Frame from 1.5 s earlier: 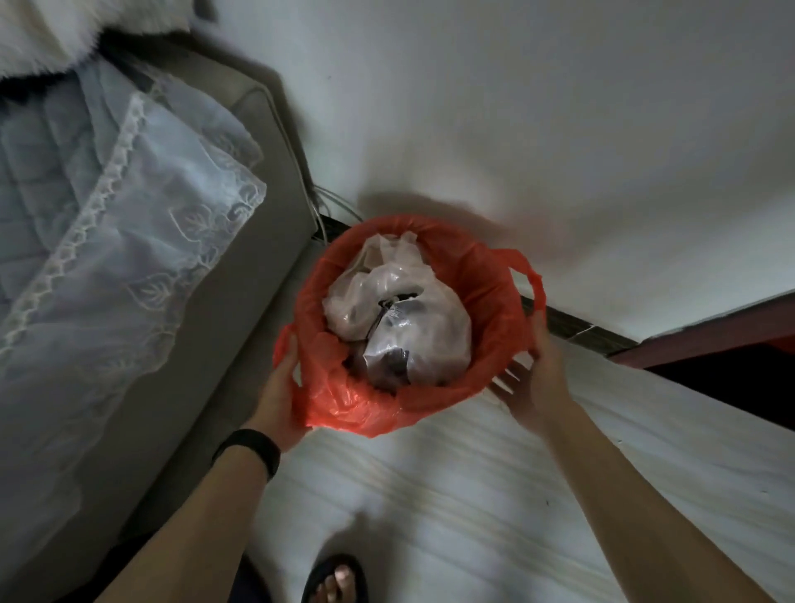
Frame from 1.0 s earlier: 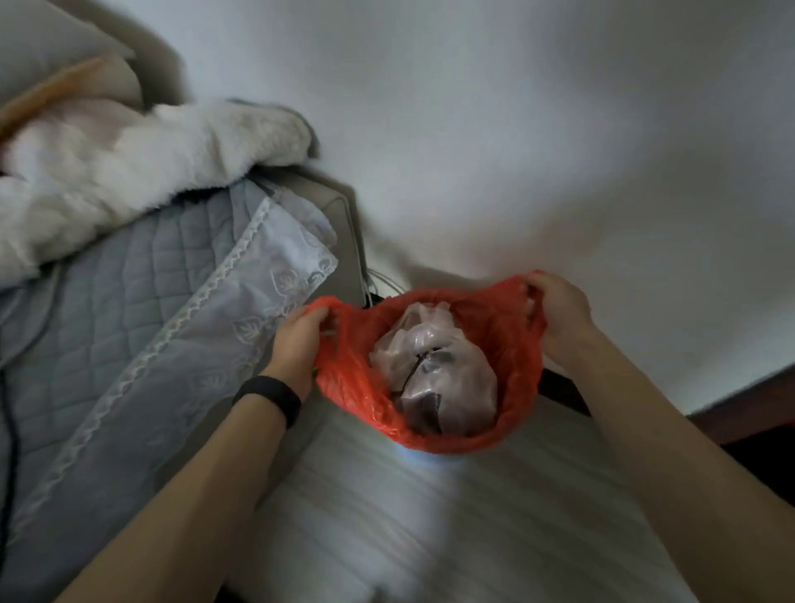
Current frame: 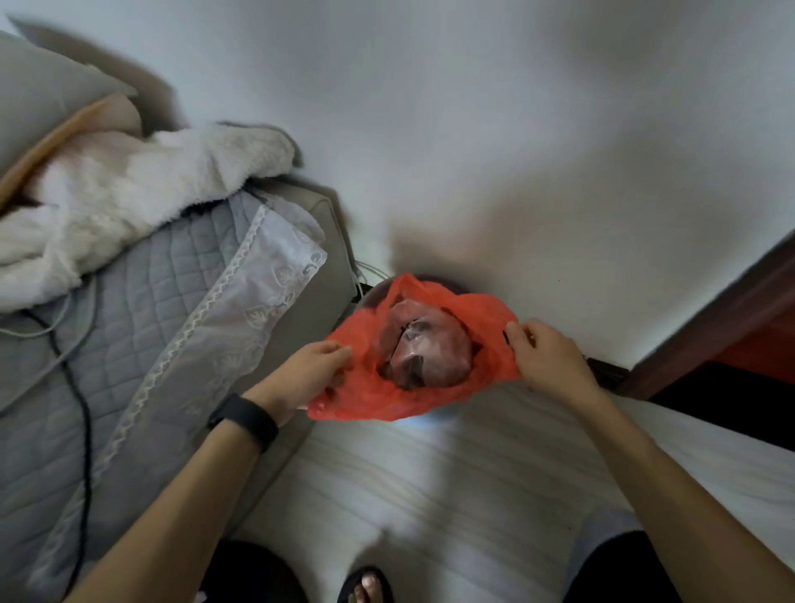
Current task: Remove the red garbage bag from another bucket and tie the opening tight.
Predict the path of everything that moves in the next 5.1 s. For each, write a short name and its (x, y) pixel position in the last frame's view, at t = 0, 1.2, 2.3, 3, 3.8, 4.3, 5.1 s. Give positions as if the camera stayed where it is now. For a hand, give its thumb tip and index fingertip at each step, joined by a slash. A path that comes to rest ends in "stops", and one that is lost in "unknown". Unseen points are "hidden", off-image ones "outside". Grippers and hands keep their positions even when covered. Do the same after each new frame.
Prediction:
red garbage bag: (416, 352) (432, 317) (456, 325) (488, 325) (496, 320) (491, 323) (490, 292)
blue plastic bucket: (429, 416) (420, 388) (465, 404) (472, 407) (486, 402) (469, 406) (493, 408)
left hand: (355, 349)/(352, 365) (374, 341)/(340, 331) (397, 389)/(369, 337) (396, 364)/(380, 312) (435, 389)/(430, 396) (414, 385)/(409, 388) (443, 389)/(438, 388)
right hand: (507, 323)/(515, 353) (472, 251)/(502, 247) (473, 226)/(463, 231) (596, 223)/(606, 226) (571, 214)/(598, 214) (586, 217)/(613, 234) (542, 153)/(570, 175)

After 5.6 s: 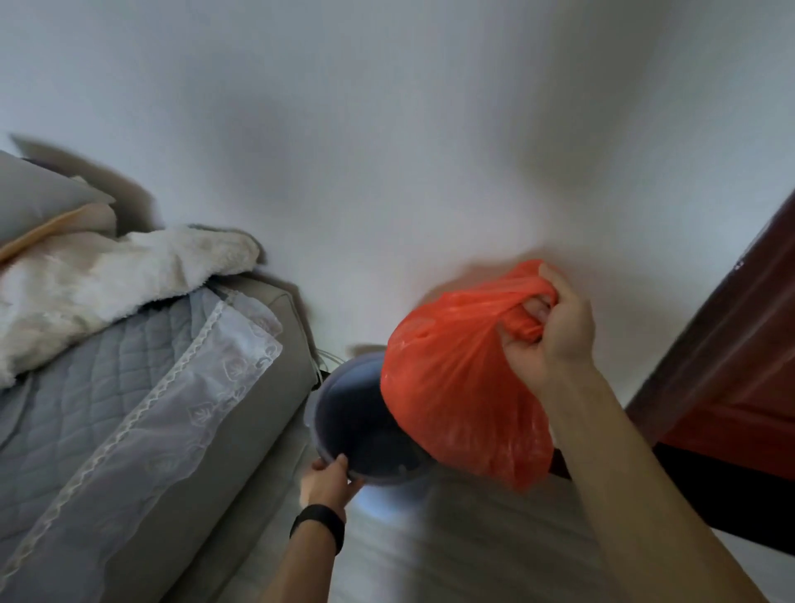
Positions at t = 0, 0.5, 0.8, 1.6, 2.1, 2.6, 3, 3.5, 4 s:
red garbage bag: (466, 379) (566, 437) (605, 535) outside outside outside outside outside outside
blue plastic bucket: (366, 429) (538, 561) stops
left hand: (345, 462)/(343, 460) (433, 404)/(407, 367) (610, 533)/(589, 419) outside (773, 584)/outside outside outside outside outside
right hand: (531, 267)/(552, 285) (586, 344)/(591, 362) (618, 466)/(614, 477) outside outside outside outside outside outside

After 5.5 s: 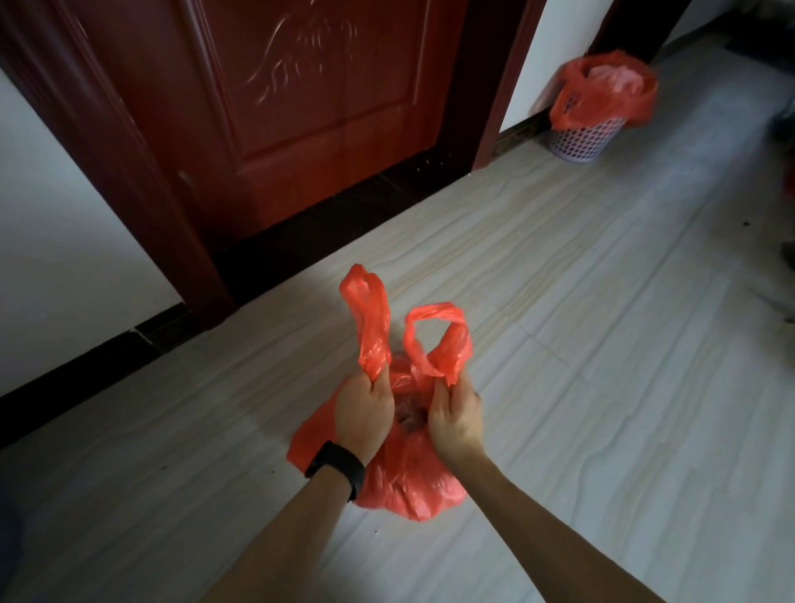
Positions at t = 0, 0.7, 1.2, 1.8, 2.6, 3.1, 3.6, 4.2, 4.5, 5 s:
red garbage bag: (397, 454) (391, 430) (400, 444) (419, 428) (392, 485) (385, 483) (383, 473) (392, 488) (400, 477) (394, 479)
left hand: (381, 365)/(386, 384) (360, 350)/(376, 373) (413, 423)/(389, 377) (342, 322)/(369, 366) (346, 350)/(363, 363) (353, 365)/(372, 378) (347, 363)/(361, 382) (390, 363)/(399, 385) (370, 363)/(381, 388) (395, 385)/(389, 374)
right hand: (444, 374)/(437, 369) (462, 350)/(456, 368) (463, 362)/(451, 355) (501, 322)/(472, 328) (430, 375)/(431, 397) (409, 371)/(410, 396) (441, 357)/(423, 363) (404, 376)/(400, 392) (425, 338)/(408, 363) (417, 381)/(411, 376)

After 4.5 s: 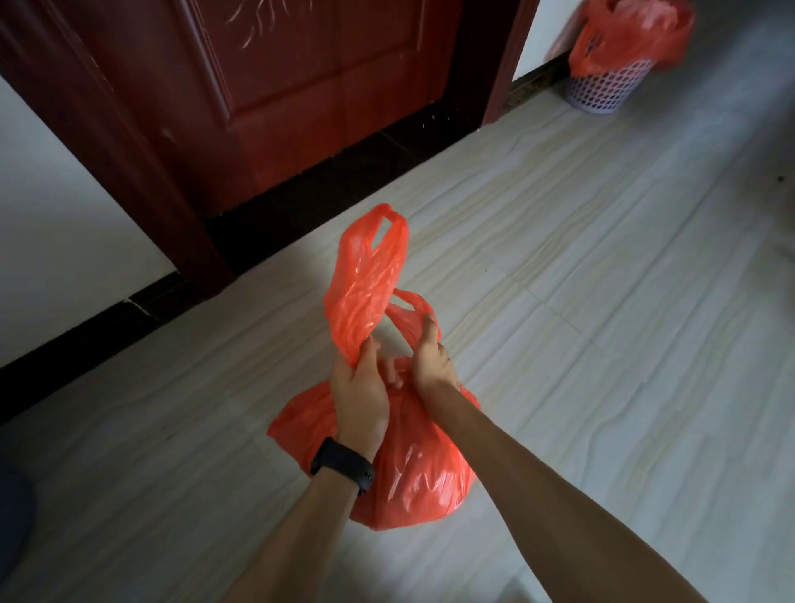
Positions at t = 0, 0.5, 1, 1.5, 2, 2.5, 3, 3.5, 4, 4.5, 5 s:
red garbage bag: (404, 450) (397, 453) (395, 465) (380, 463) (383, 458) (392, 457) (414, 463) (399, 437) (393, 452) (373, 451) (366, 459)
left hand: (370, 334)/(381, 359) (398, 356)/(391, 345) (411, 375)/(408, 361) (376, 371)/(380, 376) (383, 331)/(393, 370) (366, 315)/(384, 337) (369, 332)/(392, 341) (304, 349)/(310, 363) (435, 348)/(433, 346) (390, 288)/(395, 311) (385, 276)/(384, 293)
right hand: (429, 307)/(412, 334) (420, 352)/(414, 347) (415, 329)/(406, 351) (392, 355)/(376, 371) (404, 362)/(404, 342) (426, 345)/(410, 355) (489, 345)/(452, 344) (523, 384)/(537, 378) (439, 289)/(417, 283) (385, 353)/(382, 373) (338, 386)/(377, 399)

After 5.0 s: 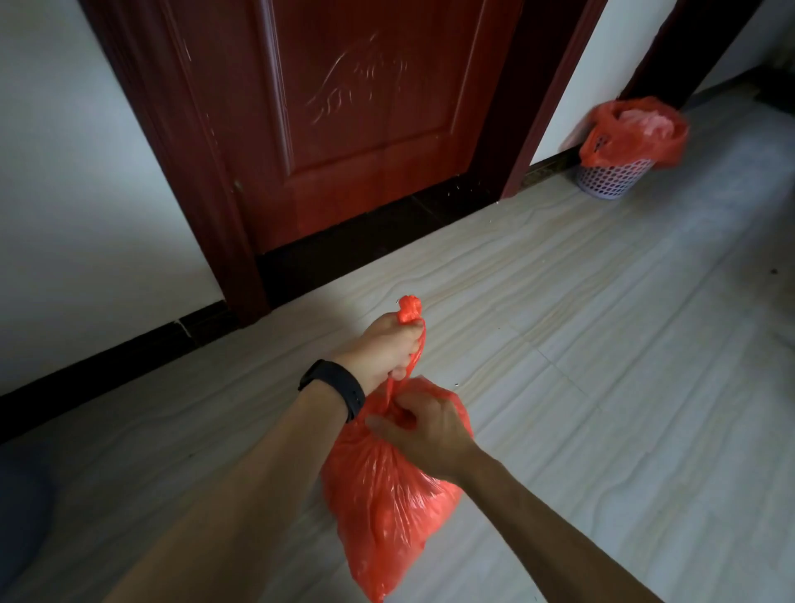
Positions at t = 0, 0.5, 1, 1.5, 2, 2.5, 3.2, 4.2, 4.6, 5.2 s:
red garbage bag: (391, 485) (408, 463) (406, 456) (390, 461) (388, 466) (387, 459) (393, 454) (398, 464) (399, 469) (402, 460)
left hand: (421, 319)/(420, 334) (423, 411)/(418, 389) (437, 398)/(441, 395) (421, 402)/(426, 393) (415, 384)/(431, 377) (424, 386)/(434, 387) (395, 382)/(392, 388) (399, 393)/(393, 397) (397, 405)/(408, 402) (405, 401)/(397, 356)
right hand: (371, 413)/(404, 430) (436, 374)/(434, 406) (441, 383)/(430, 393) (425, 418)/(427, 408) (435, 400)/(435, 387) (432, 392)/(432, 385) (458, 383)/(452, 397) (478, 382)/(467, 389) (478, 391)/(478, 393) (472, 401)/(463, 395)

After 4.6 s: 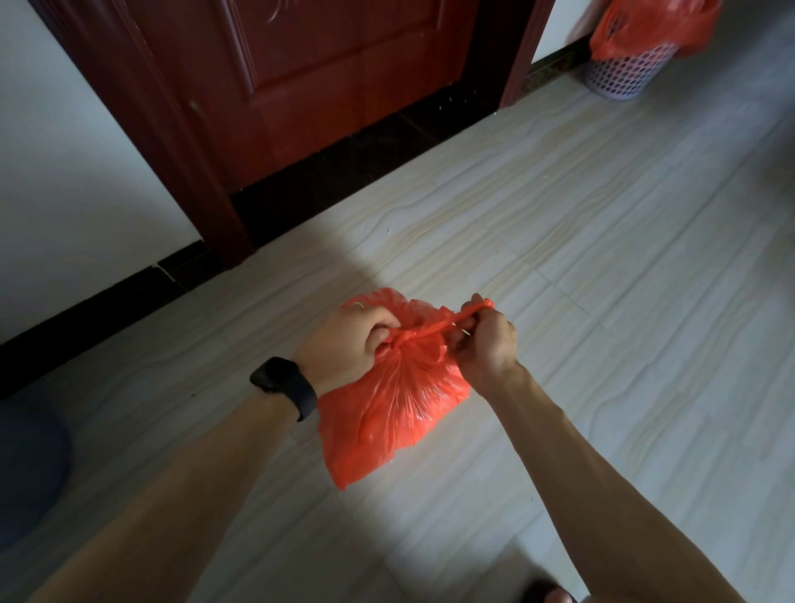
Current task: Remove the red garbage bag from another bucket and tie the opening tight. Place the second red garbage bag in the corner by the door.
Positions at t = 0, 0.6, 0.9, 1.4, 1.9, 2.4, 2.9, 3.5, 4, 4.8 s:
red garbage bag: (390, 392) (391, 382) (399, 376) (385, 377) (391, 339) hidden hidden hidden hidden hidden
left hand: (384, 330)/(396, 327) (391, 324)/(381, 280) (419, 361)/(404, 315) (392, 346)/(378, 306) (390, 353)/(387, 342) unknown
right hand: (469, 311)/(469, 312) (462, 321)/(452, 314) (472, 285)/(474, 284) (403, 284)/(416, 305) (447, 327)/(443, 329) unknown

